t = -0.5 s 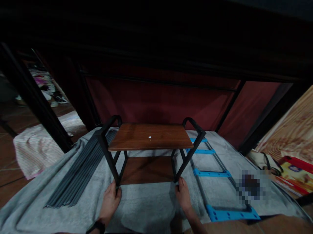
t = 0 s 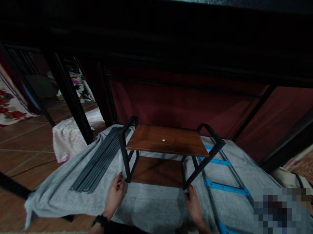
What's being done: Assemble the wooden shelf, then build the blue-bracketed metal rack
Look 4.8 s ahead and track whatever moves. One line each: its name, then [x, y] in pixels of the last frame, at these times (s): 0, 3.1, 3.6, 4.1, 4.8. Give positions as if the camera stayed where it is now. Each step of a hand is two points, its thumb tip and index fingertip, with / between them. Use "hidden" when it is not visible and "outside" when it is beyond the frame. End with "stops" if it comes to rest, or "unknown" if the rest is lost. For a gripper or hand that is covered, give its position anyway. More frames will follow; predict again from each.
left hand: [124, 180]/[123, 173] [116, 169]/[114, 165] [123, 173]/[121, 168] [124, 185]/[126, 176] [125, 189]/[130, 181]
right hand: [186, 193]/[186, 186] [190, 193]/[186, 198] [198, 196]/[198, 193] [192, 196]/[190, 188] [190, 198]/[189, 188]

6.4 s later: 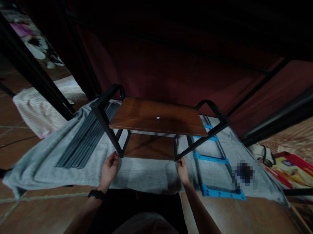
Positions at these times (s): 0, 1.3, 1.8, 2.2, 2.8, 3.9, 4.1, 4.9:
left hand: [118, 159]/[117, 153] [116, 160]/[117, 155] [103, 161]/[99, 156] [101, 162]/[97, 157] [99, 165]/[97, 159] [57, 160]/[47, 161] [58, 159]/[45, 160] [74, 111]/[80, 104]

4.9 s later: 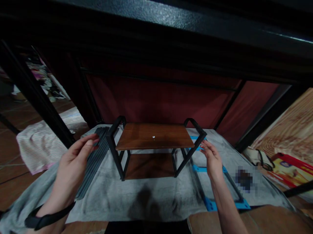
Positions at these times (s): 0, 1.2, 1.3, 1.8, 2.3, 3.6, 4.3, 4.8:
left hand: [95, 141]/[96, 135] [112, 136]/[105, 124] [113, 137]/[102, 124] [118, 146]/[116, 141] [119, 147]/[116, 142] [121, 123]/[122, 126] [121, 123]/[120, 126] unknown
right hand: [204, 147]/[203, 142] [194, 137]/[194, 128] [192, 139]/[191, 133] [190, 149]/[188, 142] [196, 147]/[192, 142] unknown

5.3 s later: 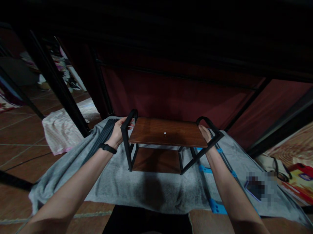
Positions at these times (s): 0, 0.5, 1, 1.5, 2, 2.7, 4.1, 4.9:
left hand: [133, 121]/[133, 119] [129, 128]/[129, 126] [121, 143]/[122, 140] [123, 142]/[122, 139] [124, 142]/[123, 138] [120, 144]/[122, 143] [126, 172]/[128, 174] [126, 172]/[129, 174]
right hand: [199, 125]/[197, 129] [203, 128]/[200, 129] [215, 148]/[212, 147] [214, 147]/[210, 145] [214, 147]/[210, 146] [214, 149]/[211, 148] [186, 176]/[184, 175] [187, 176]/[185, 178]

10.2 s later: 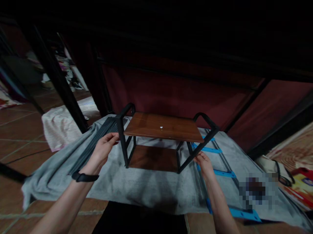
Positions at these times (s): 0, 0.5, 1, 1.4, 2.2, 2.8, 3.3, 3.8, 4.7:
left hand: [120, 137]/[119, 138] [113, 117]/[117, 114] [106, 117]/[115, 108] [111, 118]/[115, 119] [113, 117]/[115, 122] [119, 107]/[119, 113] unknown
right hand: [195, 155]/[195, 154] [214, 135]/[214, 135] [218, 130]/[215, 129] [217, 128]/[212, 126] [214, 125]/[208, 122] [214, 123]/[208, 123] [212, 120]/[204, 124] [210, 118]/[202, 123] [205, 138]/[205, 138]

